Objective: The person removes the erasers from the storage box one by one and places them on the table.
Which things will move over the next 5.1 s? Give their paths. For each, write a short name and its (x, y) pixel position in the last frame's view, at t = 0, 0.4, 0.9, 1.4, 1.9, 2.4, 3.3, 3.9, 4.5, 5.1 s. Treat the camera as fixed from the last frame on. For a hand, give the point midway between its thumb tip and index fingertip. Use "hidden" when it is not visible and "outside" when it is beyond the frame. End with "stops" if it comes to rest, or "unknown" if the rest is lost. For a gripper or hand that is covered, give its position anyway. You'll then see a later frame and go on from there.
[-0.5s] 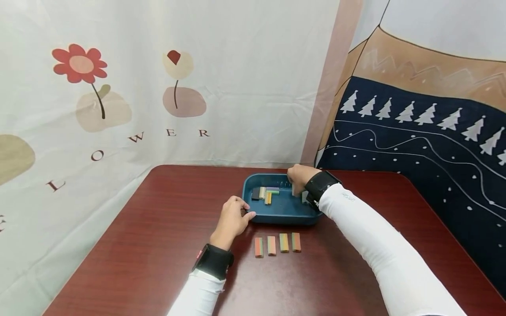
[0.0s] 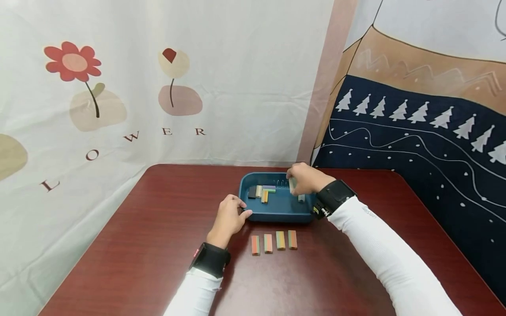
pale green eraser: (293, 184) (296, 190) (300, 203) (305, 217) (306, 230) (302, 237) stops
right hand: (291, 186) (294, 192) (299, 205) (303, 218) (305, 233) (302, 239) (299, 241) (306, 221) (299, 190) (292, 182)

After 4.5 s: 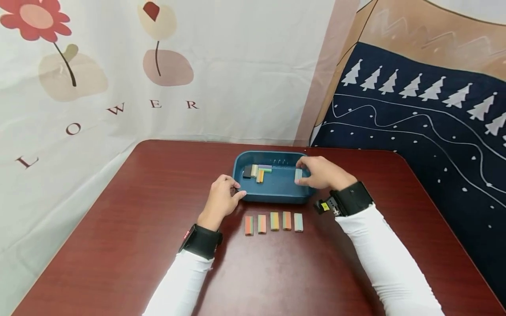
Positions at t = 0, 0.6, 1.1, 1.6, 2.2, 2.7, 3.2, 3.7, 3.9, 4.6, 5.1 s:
gray-green eraser: (298, 175) (298, 175) hidden hidden hidden hidden (301, 174) (306, 184) (309, 189) (318, 212) (314, 220)
right hand: (298, 174) (291, 165) (294, 173) (297, 177) (297, 175) (299, 175) (300, 174) (304, 185) (307, 191) (315, 213) (313, 223)

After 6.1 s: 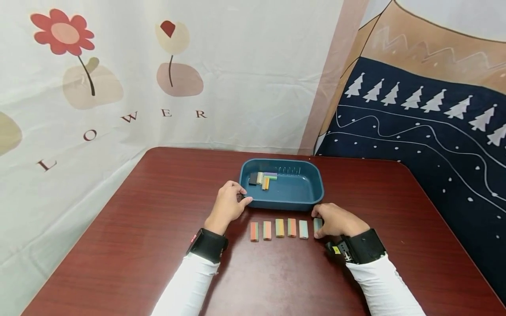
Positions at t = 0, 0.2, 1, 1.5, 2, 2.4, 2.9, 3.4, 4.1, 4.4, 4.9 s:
yellow-orange eraser: (266, 183) (266, 183) (266, 183) (266, 183) (266, 183) (268, 181) (267, 181) (268, 182) (269, 184) (270, 180) (276, 173)
right hand: (315, 229) (317, 224) (292, 174) (276, 169) (269, 176) (266, 183) (267, 185) (268, 186) (271, 186) (270, 180) (274, 174)

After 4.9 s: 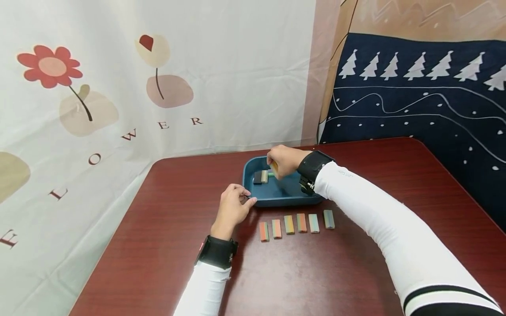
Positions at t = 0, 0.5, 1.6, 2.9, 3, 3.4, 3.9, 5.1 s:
yellow-orange eraser: (275, 169) (292, 172) (341, 208) (336, 218) stops
right hand: (273, 171) (292, 173) (343, 211) (337, 220) (336, 220) (336, 221) (340, 206) (275, 169)

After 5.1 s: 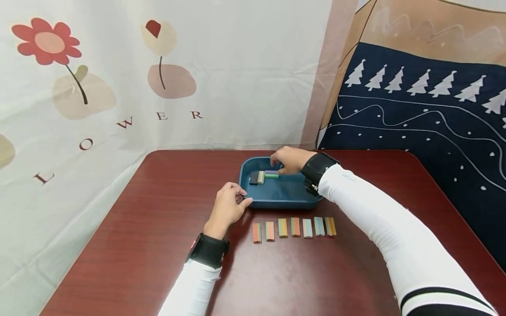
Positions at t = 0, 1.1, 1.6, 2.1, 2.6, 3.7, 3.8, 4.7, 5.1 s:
green and purple eraser: (272, 175) (271, 177) (272, 178) (272, 176) (286, 170) (347, 205) (347, 210) (345, 222) (344, 223)
right hand: (275, 171) (272, 178) (274, 180) (276, 175) (290, 172) (352, 207) (353, 212) (348, 225) (346, 227)

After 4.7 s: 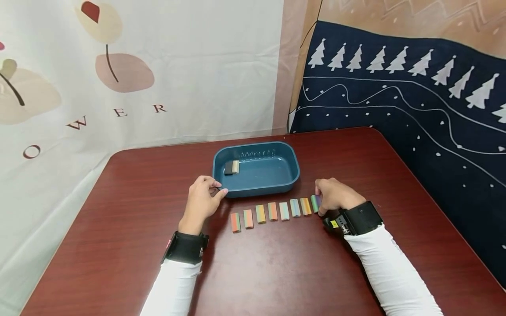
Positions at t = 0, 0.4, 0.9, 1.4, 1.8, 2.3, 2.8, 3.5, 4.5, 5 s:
cream striped eraser: (236, 167) (236, 167) (236, 167) (236, 167) (236, 167) (236, 167) (236, 167) (234, 169) (244, 159) (263, 158)
right hand: (320, 206) (319, 208) (318, 208) (316, 198) (289, 165) (246, 154) (237, 167) (235, 172) (245, 161) (264, 160)

